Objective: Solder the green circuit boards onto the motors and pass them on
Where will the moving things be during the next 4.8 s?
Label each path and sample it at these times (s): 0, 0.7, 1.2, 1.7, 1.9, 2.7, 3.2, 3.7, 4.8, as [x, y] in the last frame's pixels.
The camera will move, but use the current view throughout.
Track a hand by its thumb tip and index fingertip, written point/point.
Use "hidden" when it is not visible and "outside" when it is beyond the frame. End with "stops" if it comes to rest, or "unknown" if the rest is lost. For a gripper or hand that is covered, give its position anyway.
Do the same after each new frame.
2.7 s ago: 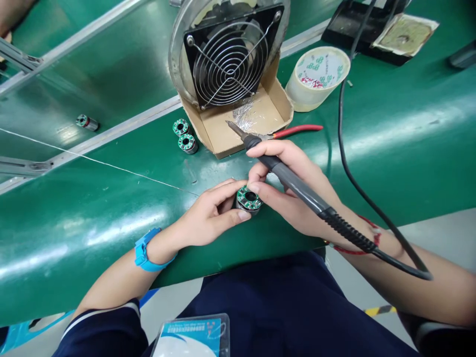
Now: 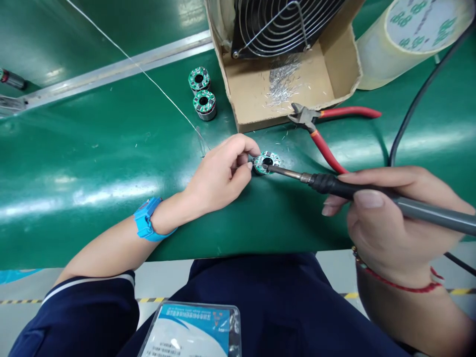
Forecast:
soldering iron: [368, 195] [398, 134] [418, 93] [376, 133] [366, 151] [420, 109] [462, 83] [411, 90] [371, 158]
red-handled cutters: [318, 124] [318, 124] [318, 124] [312, 169] [308, 174] [322, 121] stops
motor with green circuit board: [266, 164] [266, 163] [264, 167] [262, 168] [263, 169] outside [31, 16] stops
motor with green circuit board: [199, 80] [199, 80] [199, 80] [199, 80] [199, 80] [199, 80] [199, 80] [181, 105] [289, 188]
solder wire: [167, 97] [143, 105] stops
left hand: [244, 165]/[257, 162] [256, 175]/[275, 153] [262, 181]/[272, 158] [272, 186]/[264, 163] [268, 184]/[263, 161] [145, 32]/[131, 12] [161, 72]/[153, 37] [189, 118]/[195, 91] [279, 208]/[302, 182]

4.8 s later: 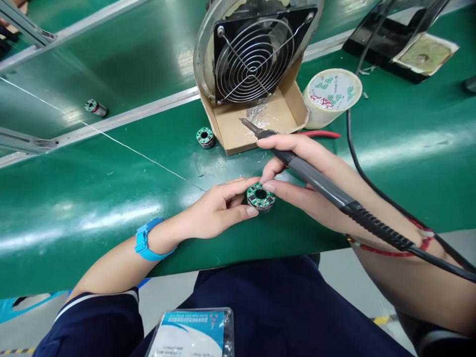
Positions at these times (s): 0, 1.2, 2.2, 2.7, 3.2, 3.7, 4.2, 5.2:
soldering iron: [306, 173] [325, 196] [326, 212] [340, 179] [353, 148] [332, 147] [314, 175] [334, 155]
red-handled cutters: [309, 134] [309, 134] [309, 134] [309, 134] [309, 134] [290, 160] [274, 192] [286, 142]
motor with green circuit board: [260, 196] [250, 183] [250, 183] [250, 182] [249, 184] [243, 187] [240, 191] [137, 83]
motor with green circuit board: hidden hidden hidden hidden [192, 84] [192, 84] [192, 84] [173, 119]
solder wire: [149, 160] [163, 120] [165, 141] [157, 153] stops
left hand: [259, 213]/[275, 192] [230, 186]/[240, 172] [242, 187]/[243, 182] [249, 192]/[254, 176] [251, 194]/[256, 170] [255, 197]/[253, 179] [256, 198]/[248, 181] [143, 92]/[122, 72]
right hand: [266, 184]/[255, 145] [292, 194]/[294, 169] [300, 210]/[298, 192] unknown

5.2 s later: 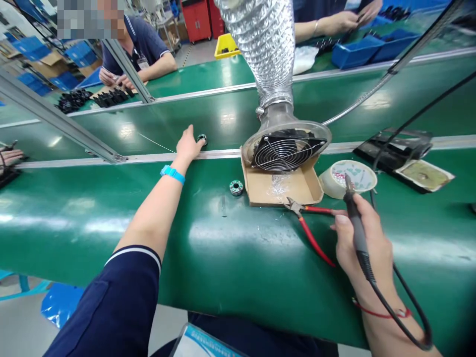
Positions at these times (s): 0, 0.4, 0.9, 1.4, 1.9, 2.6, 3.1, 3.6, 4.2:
soldering iron: [348, 234] [355, 230] [335, 260] [324, 253] [307, 247] [297, 254] [336, 270] [333, 266] hidden
motor with green circuit board: [202, 139] [178, 152] stops
motor with green circuit board: [217, 166] [210, 170] [266, 243] [282, 256] [276, 241] [270, 231] stops
solder wire: [156, 143] [156, 143] [156, 143] [156, 143] [156, 143] [189, 192] [195, 188] [202, 191] [168, 150]
left hand: [201, 142]/[192, 128] [213, 174]/[212, 163] [265, 258]/[270, 236] [285, 275]/[291, 257] [274, 253]/[278, 238] [256, 241]/[265, 236] [250, 231]/[254, 236] [258, 233]/[265, 227] [262, 239]/[269, 216]

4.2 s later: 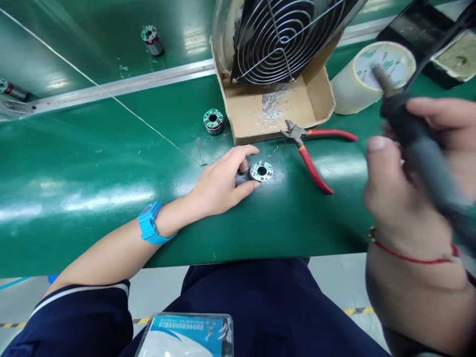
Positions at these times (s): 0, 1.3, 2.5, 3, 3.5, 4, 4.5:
soldering iron: hidden [337, 182] [381, 139] [371, 135] [373, 149] [386, 157] [377, 176]
red-handled cutters: [305, 139] [296, 186] [312, 135] stops
motor with green circuit board: [260, 173] [260, 177] [51, 26] stops
motor with green circuit board: [152, 40] [152, 40] [152, 40] [47, 40] [165, 122] [185, 129] [275, 187]
left hand: [251, 183]/[258, 154] [263, 190]/[258, 170] [140, 43]/[107, 18] [73, 45]/[60, 42] [165, 129]/[157, 105] [190, 142]/[189, 126] [285, 210]/[287, 176]

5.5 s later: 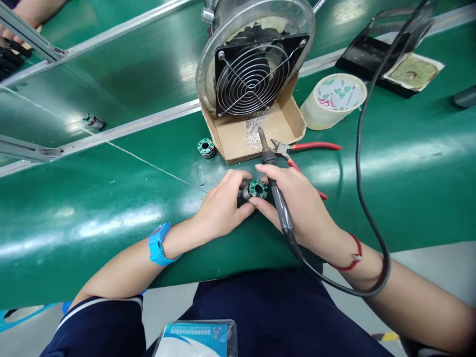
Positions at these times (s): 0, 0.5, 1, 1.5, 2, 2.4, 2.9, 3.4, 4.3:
soldering iron: [277, 193] [325, 206] [324, 215] [325, 205] [327, 170] [328, 153] [319, 188] [331, 159] [327, 163]
red-handled cutters: [292, 154] [292, 154] [292, 154] [292, 154] [292, 154] [290, 154] [285, 195] [294, 154] [291, 150]
motor with green circuit board: [256, 189] [251, 188] [251, 188] [251, 189] [250, 188] [251, 190] [248, 194] [242, 181] [157, 80]
solder wire: [152, 167] [168, 138] [170, 139] [154, 156] stops
left hand: [248, 201]/[251, 184] [230, 188]/[243, 183] [234, 192]/[246, 183] [247, 197]/[255, 180] [249, 200]/[254, 175] [250, 200]/[259, 180] [259, 205]/[252, 185] [250, 192]/[240, 172] [165, 88]/[156, 85]
right hand: [251, 199]/[252, 169] [296, 204]/[297, 182] [307, 212]/[301, 200] [307, 197]/[300, 192] unknown

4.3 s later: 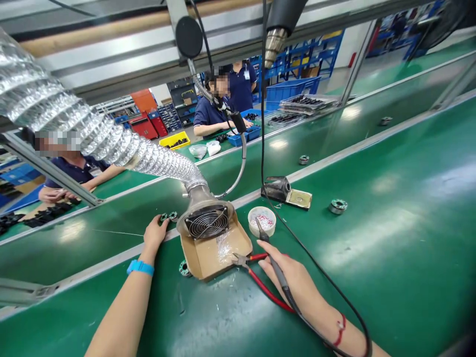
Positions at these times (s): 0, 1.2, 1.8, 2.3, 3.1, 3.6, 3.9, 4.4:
soldering iron: [280, 274] hidden [282, 260] [298, 281] [261, 314] [254, 311] [242, 305] [250, 311]
motor with green circuit board: [163, 217] [118, 247] stops
motor with green circuit board: [173, 216] [158, 228] [149, 258] [189, 308] [242, 344] [235, 325] [233, 305] [222, 309]
solder wire: [123, 233] [123, 233] [123, 233] [123, 233] [123, 233] [123, 233] [123, 233] [148, 278]
left hand: [168, 217]/[162, 215] [156, 231]/[155, 228] [152, 257]/[150, 250] [190, 322]/[191, 298] outside/[253, 327] [244, 349]/[242, 315] [221, 331]/[216, 286] [219, 327]/[222, 321]

